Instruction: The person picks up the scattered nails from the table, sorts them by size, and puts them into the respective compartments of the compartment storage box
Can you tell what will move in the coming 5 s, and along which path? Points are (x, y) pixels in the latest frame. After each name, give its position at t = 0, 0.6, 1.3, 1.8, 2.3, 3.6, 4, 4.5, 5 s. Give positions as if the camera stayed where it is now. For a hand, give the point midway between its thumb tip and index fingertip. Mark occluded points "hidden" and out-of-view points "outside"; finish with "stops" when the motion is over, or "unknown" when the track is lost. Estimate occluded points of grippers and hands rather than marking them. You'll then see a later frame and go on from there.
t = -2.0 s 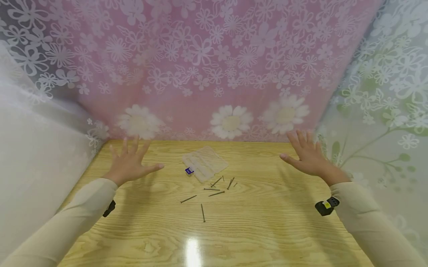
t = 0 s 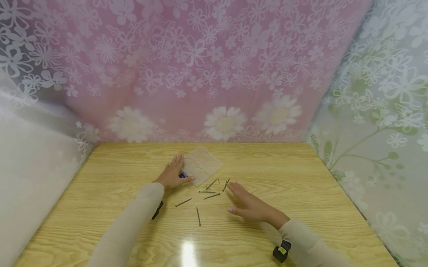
long dark nail: (199, 217) (199, 217) (199, 213) (197, 215) (199, 210) (195, 165) (195, 166) (195, 170) (195, 171)
right hand: (232, 195) (211, 212) (205, 220) (210, 217) (210, 212) (205, 171) (204, 171) (203, 170) (203, 179)

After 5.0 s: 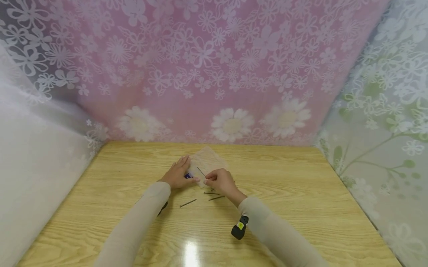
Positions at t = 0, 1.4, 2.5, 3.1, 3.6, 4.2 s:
long dark nail: (188, 203) (188, 203) (198, 178) (203, 163) (203, 165) (204, 170)
right hand: (209, 180) (199, 203) (209, 180) (212, 167) stops

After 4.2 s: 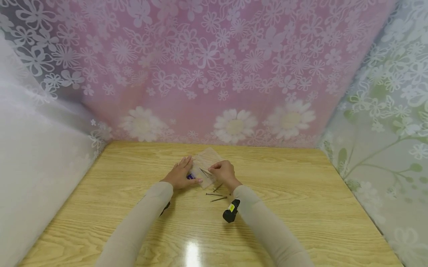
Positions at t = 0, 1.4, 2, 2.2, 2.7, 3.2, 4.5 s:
long dark nail: (219, 199) (218, 199) (218, 200) (218, 201) (216, 194) (214, 176) (207, 172)
right hand: (214, 169) (229, 194) (229, 200) (229, 200) (229, 196) (224, 180) (214, 169)

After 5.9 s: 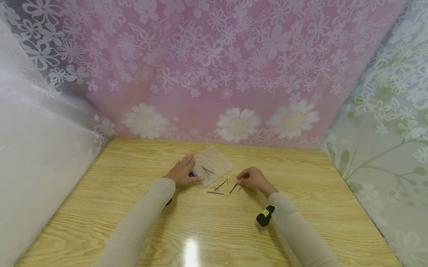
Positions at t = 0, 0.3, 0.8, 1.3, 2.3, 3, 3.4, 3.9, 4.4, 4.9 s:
long dark nail: (234, 188) (234, 187) (233, 188) (233, 187) (217, 164) (210, 162) (208, 169) hidden hidden hidden
right hand: (242, 180) (242, 183) (243, 184) (243, 185) (227, 167) (220, 167) (219, 167) (223, 167) (230, 172) (230, 181)

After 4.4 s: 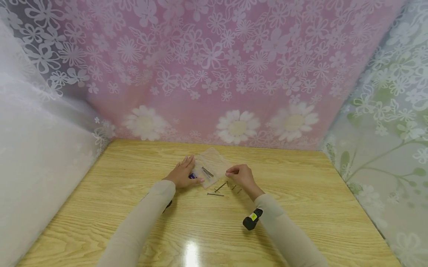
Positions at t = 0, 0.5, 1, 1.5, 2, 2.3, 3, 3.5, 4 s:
long dark nail: (221, 187) (221, 187) (220, 187) (220, 189) (219, 188) (218, 186) (215, 176) (211, 165) (209, 171)
right hand: (230, 174) (230, 182) (229, 183) (229, 186) (230, 186) (229, 185) (226, 175) (223, 167) (218, 170)

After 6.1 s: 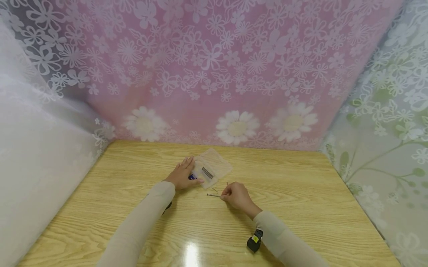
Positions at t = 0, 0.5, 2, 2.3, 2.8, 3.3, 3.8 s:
long dark nail: (215, 196) (215, 196) (209, 169) (209, 170) stops
right hand: (226, 197) (226, 198) (220, 173) (219, 174) (219, 173) (219, 173) (219, 177)

